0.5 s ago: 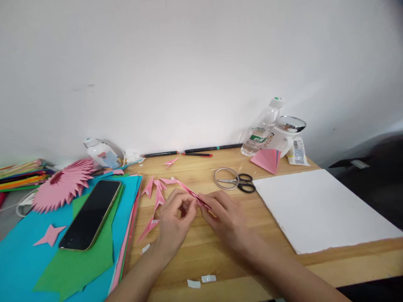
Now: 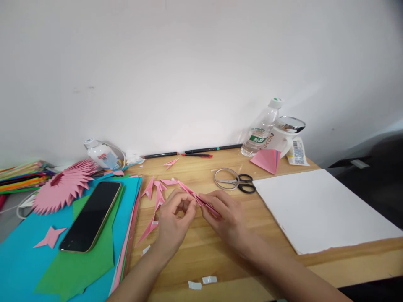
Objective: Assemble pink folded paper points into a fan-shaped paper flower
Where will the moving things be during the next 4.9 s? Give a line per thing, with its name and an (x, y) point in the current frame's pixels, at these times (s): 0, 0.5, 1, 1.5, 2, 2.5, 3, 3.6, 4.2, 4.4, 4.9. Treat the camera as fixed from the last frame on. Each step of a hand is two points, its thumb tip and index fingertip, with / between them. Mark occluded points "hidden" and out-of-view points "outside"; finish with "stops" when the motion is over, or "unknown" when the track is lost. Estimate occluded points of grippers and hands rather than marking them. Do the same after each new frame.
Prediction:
left hand: (193, 202)/(196, 207) (193, 202)/(195, 206) (192, 200)/(194, 206) (193, 204)/(195, 202) (192, 201)/(197, 197) (195, 199)/(196, 198) (196, 202)/(196, 201) (194, 203)/(196, 201) (196, 203)/(197, 198) (197, 202)/(197, 198) (196, 204)/(199, 206)

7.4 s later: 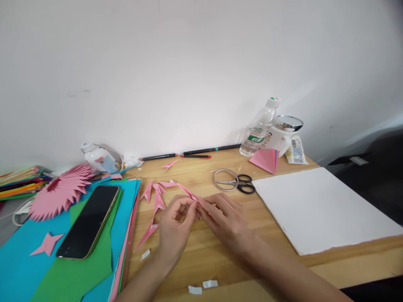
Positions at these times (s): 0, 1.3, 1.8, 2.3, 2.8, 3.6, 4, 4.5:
pink paper fan flower: (193, 199) (194, 199) (199, 197) (195, 195) (198, 209) (201, 203) stops
left hand: (197, 204)/(198, 208) (196, 204)/(197, 208) (194, 200)/(192, 196) (202, 206)/(200, 191) (202, 207)/(205, 192) (199, 212)/(205, 199) stops
right hand: (203, 210)/(197, 201) (203, 208)/(198, 200) (205, 205)/(201, 193) (207, 200)/(198, 191) (206, 200)/(200, 194) (207, 203)/(201, 201) stops

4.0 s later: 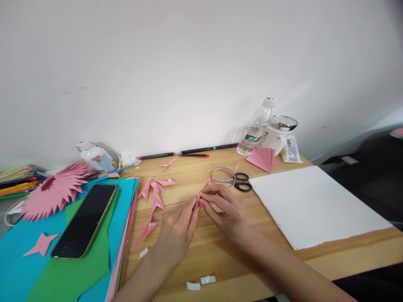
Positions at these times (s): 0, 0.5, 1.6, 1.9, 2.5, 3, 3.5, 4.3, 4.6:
pink paper fan flower: (199, 200) (199, 200) (199, 202) (198, 203) (197, 203) (200, 189) (194, 189) (196, 208) (191, 216)
left hand: (197, 210)/(203, 197) (197, 208)/(202, 197) (199, 211)/(204, 204) (200, 211)/(203, 202) (198, 210)/(200, 205) (194, 207)/(198, 193) (184, 191)/(160, 170) (190, 204)/(194, 199) (193, 204)/(192, 205)
right hand: (205, 201)/(199, 199) (205, 200)/(198, 197) (207, 205)/(198, 199) (207, 205)/(198, 199) (207, 205)/(198, 197) (204, 195)/(205, 201) (207, 188)/(202, 190) (204, 193)/(202, 190) (199, 203)/(194, 198)

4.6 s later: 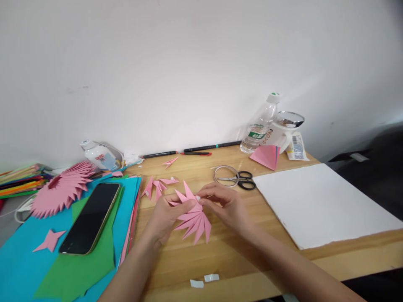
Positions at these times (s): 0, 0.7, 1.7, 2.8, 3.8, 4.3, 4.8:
pink paper fan flower: (194, 214) (193, 221) (190, 233) (191, 224) (191, 224) (189, 224) (189, 228)
left hand: (196, 203)/(195, 204) (198, 205)/(194, 209) (199, 217)/(194, 216) (198, 210)/(191, 213) (197, 208)/(191, 212) (197, 208)/(188, 213) (196, 212)/(189, 215)
right hand: (201, 201)/(196, 197) (204, 206)/(194, 205) (201, 212)/(197, 217) (200, 208)/(199, 213) (202, 207)/(205, 214) (198, 213)/(201, 209) (201, 206)/(205, 212)

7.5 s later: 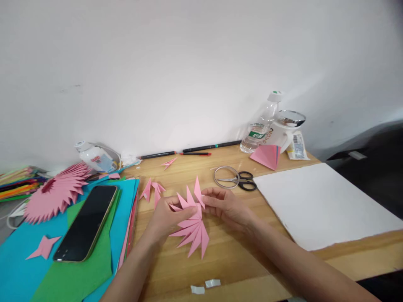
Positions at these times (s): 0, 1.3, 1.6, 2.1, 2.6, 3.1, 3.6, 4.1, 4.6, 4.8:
pink paper fan flower: (194, 223) (193, 224) (192, 224) (192, 224) (192, 224) (194, 227) (195, 224) (193, 226) (191, 229) (190, 234)
pink folded paper point: (198, 192) (196, 196) (196, 197) (195, 197) (196, 197) (199, 201) (194, 198) (187, 197) (188, 197) (189, 200)
white tape backing strip: hidden hidden hidden hidden (201, 205) (203, 209) (201, 206) (195, 205) (195, 208) (194, 210)
right hand: (203, 199)/(202, 196) (200, 205)/(201, 204) (200, 205)/(200, 206) (199, 207)/(200, 205) (198, 215)/(200, 202) (199, 220)/(200, 206) (196, 221)/(204, 215) (200, 207)/(197, 207) (203, 208)/(193, 207) (204, 211)/(194, 214)

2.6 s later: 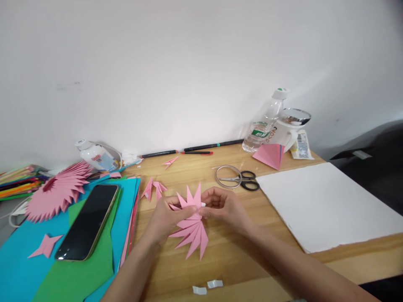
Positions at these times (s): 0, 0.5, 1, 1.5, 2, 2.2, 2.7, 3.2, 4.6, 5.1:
pink paper fan flower: (194, 224) (196, 227) (196, 224) (194, 226) (193, 229) (192, 234) (192, 236) (192, 236) (151, 197) (151, 195)
pink folded paper point: (198, 197) (200, 201) (195, 198) (189, 196) (189, 197) (190, 200) (192, 201) (192, 201) hidden hidden
white tape backing strip: (203, 205) (205, 209) (202, 206) (196, 205) (197, 208) (196, 210) (198, 211) (198, 212) (202, 215) (213, 269)
left hand: (199, 209)/(194, 214) (200, 210)/(195, 220) (199, 207)/(192, 217) (196, 204)/(188, 215) (196, 205)/(189, 216) (197, 213)/(191, 219) (198, 215)/(188, 220) (198, 216)/(191, 220) (136, 172)/(138, 179) (136, 174)/(138, 177)
right hand: (200, 216)/(202, 202) (201, 220)/(202, 206) (198, 221)/(206, 215) (202, 208)/(198, 207) (205, 208)/(195, 207) (206, 211)/(196, 214) (208, 215)/(200, 217) (204, 212)/(203, 219) (200, 209)/(200, 210) (174, 236)/(159, 237)

